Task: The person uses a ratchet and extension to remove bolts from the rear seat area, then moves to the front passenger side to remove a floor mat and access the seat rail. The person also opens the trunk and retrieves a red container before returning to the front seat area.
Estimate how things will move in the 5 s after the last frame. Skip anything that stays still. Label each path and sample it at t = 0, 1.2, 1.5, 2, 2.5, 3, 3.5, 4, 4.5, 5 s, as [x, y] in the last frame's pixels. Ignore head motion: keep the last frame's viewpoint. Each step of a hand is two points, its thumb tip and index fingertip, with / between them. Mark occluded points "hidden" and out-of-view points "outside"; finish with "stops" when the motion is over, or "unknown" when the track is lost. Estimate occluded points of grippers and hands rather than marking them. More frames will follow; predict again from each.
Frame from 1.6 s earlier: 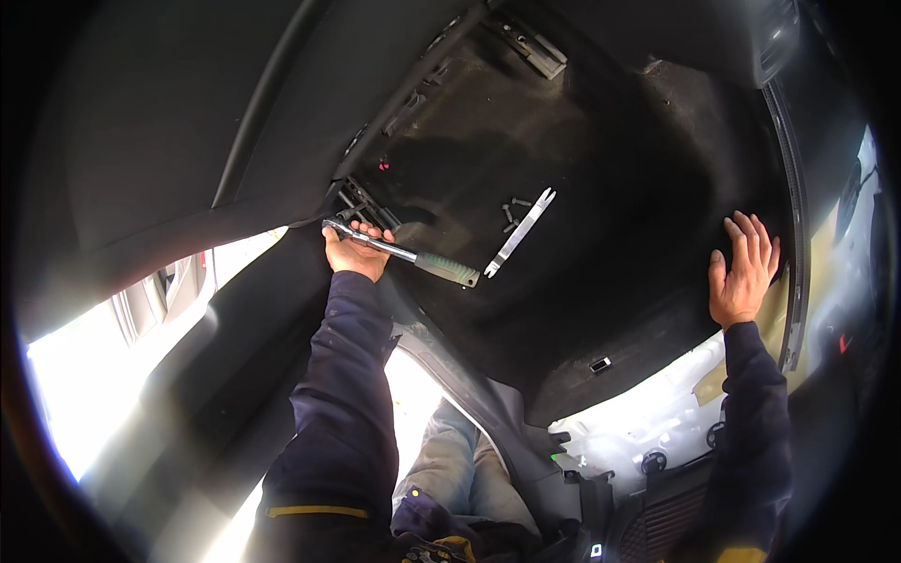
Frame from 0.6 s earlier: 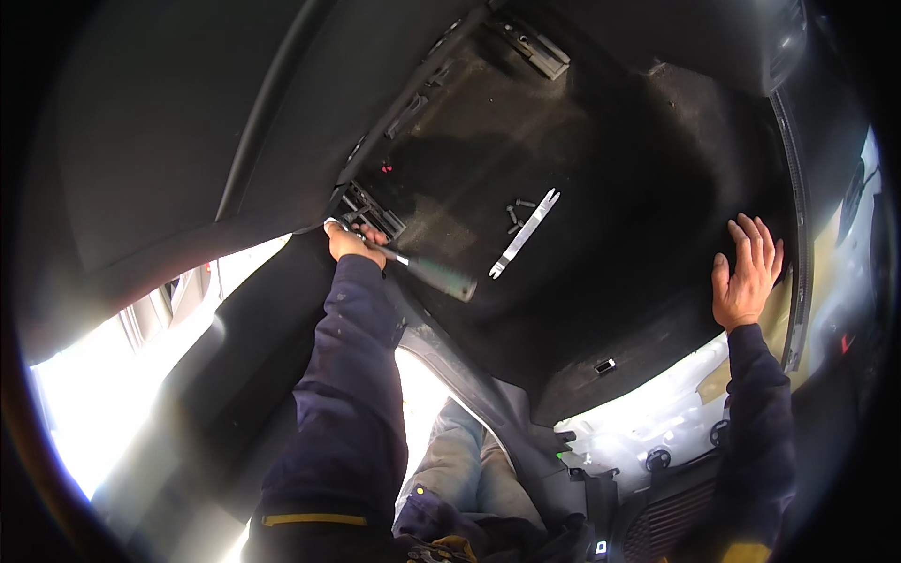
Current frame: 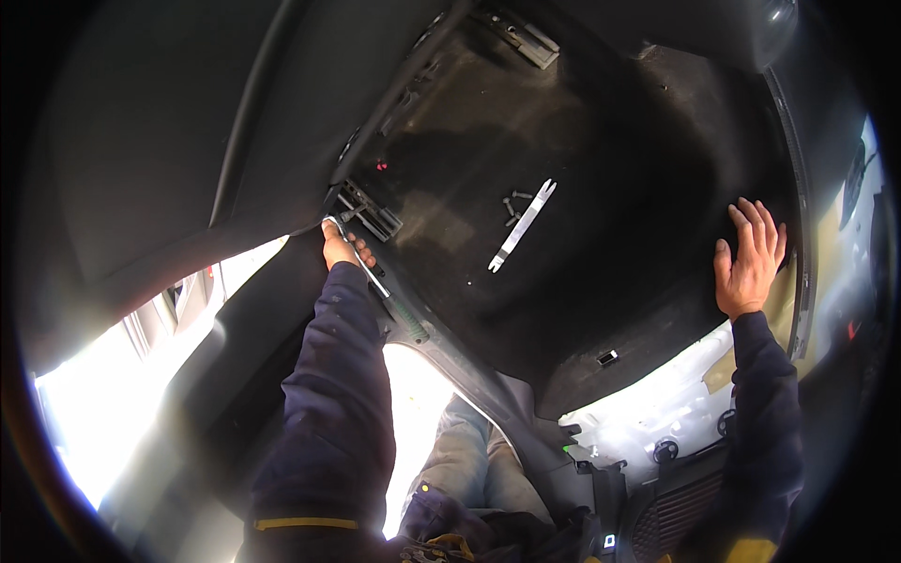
ratchet wrench with green handle: [370, 276] [385, 271] [388, 269] [394, 269] [406, 209] [408, 193] [410, 202] [415, 228] [437, 261] [492, 225]
long socket bit extension: hidden hidden hidden hidden [353, 214] [360, 215] [371, 206] [382, 198] [393, 189] [419, 193]
left hand: [320, 219]/[347, 237] [376, 257]/[397, 269] [378, 256]/[399, 268] [401, 277]/[420, 281] [403, 200]/[431, 194] [411, 185]/[436, 182] [388, 190]/[424, 187] [334, 223]/[360, 218] [382, 207]/[413, 225] [450, 187]/[436, 175]

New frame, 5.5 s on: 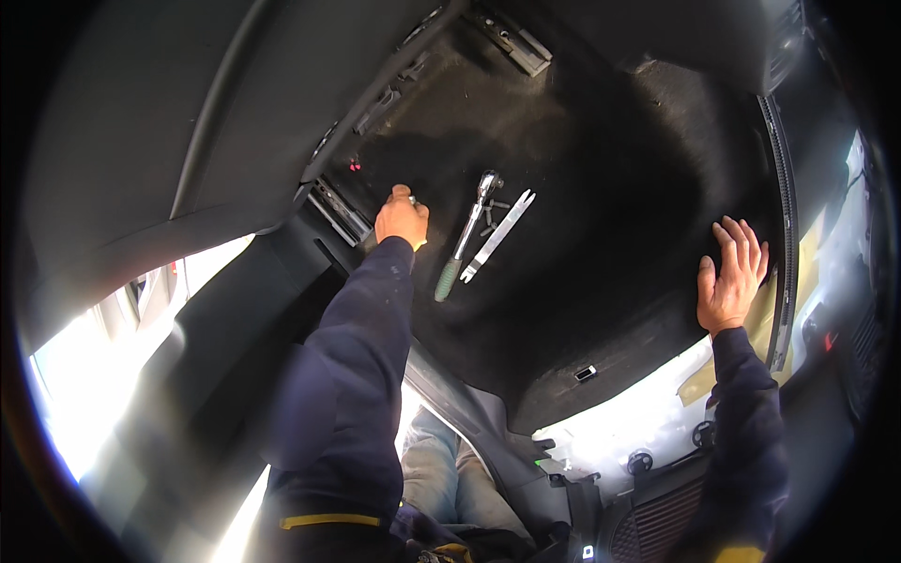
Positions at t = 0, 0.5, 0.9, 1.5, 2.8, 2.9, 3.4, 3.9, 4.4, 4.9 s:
long socket bit extension: [412, 201] [315, 216] [317, 215] [325, 211] [318, 211] [320, 215] [386, 216] [438, 236] stops
left hand: [410, 204]/[401, 194] [308, 221]/[304, 212] [308, 219]/[303, 210] [317, 210]/[311, 211] [321, 202]/[309, 205] [326, 202]/[314, 207] [374, 221]/[381, 229] [335, 211]/[328, 205] stops

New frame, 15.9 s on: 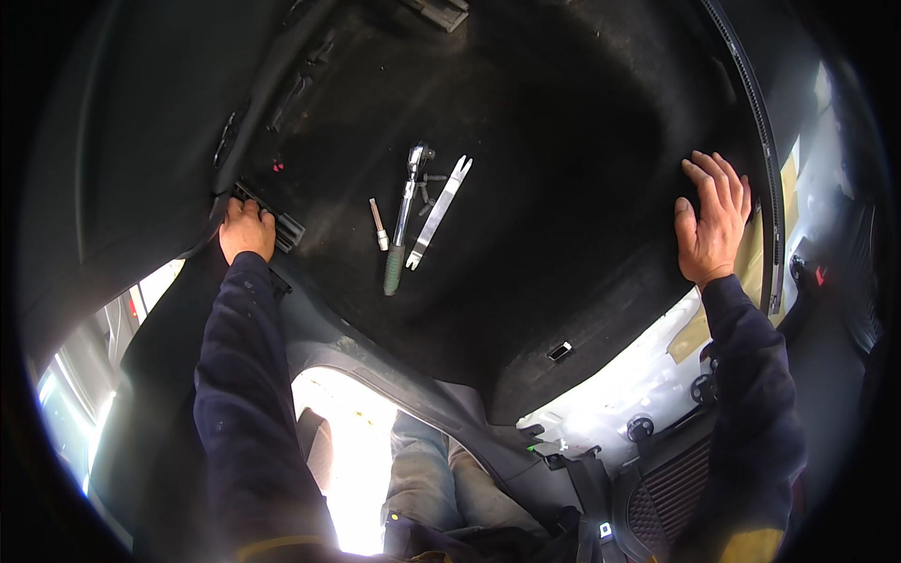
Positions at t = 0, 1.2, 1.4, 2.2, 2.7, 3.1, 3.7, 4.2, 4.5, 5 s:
single dark bolt: hidden hidden hidden hidden hidden [253, 211] [398, 183] hidden hidden hidden
left hand: [264, 216]/[250, 204] [264, 217]/[251, 207] [265, 219]/[252, 210] [264, 217]/[251, 209] [263, 216]/[252, 209] [254, 214]/[243, 206] [391, 178]/[399, 162] [430, 200]/[429, 183] [415, 204]/[420, 182] [432, 201]/[424, 184]

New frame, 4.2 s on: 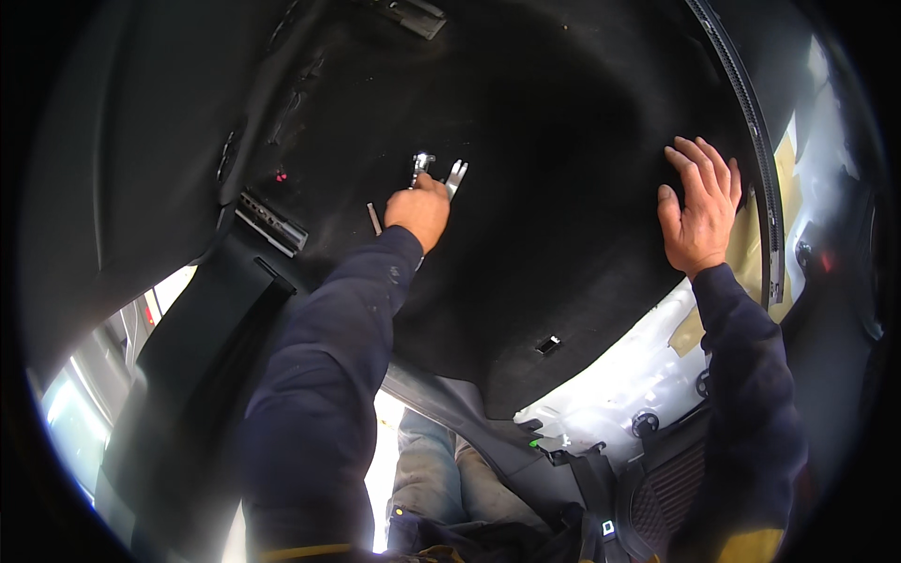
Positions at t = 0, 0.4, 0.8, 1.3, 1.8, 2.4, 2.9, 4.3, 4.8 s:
ratchet wrench with green handle: [417, 176] [417, 176] [417, 176] [417, 176] [417, 176] [417, 176] [417, 176] [473, 295] outside
long socket bit extension: [376, 222] [376, 222] [376, 222] [376, 222] [376, 222] [376, 222] [369, 221] [452, 296] [412, 525]
flat metal trim pry tool: [450, 186] [450, 186] [450, 186] [450, 186] [450, 186] [450, 186] [450, 186] [492, 275] outside
bunch of dark bolts: [429, 193] [433, 192] [439, 191] [441, 185] [408, 214] [365, 252] hidden hidden hidden
left hand: [428, 202]/[426, 186] [413, 206]/[417, 185] [429, 203]/[421, 186] [436, 190]/[430, 183] [445, 201]/[438, 193] [362, 220]/[373, 226] [387, 214]/[374, 221] [465, 268]/[452, 271] [455, 454]/[454, 445]

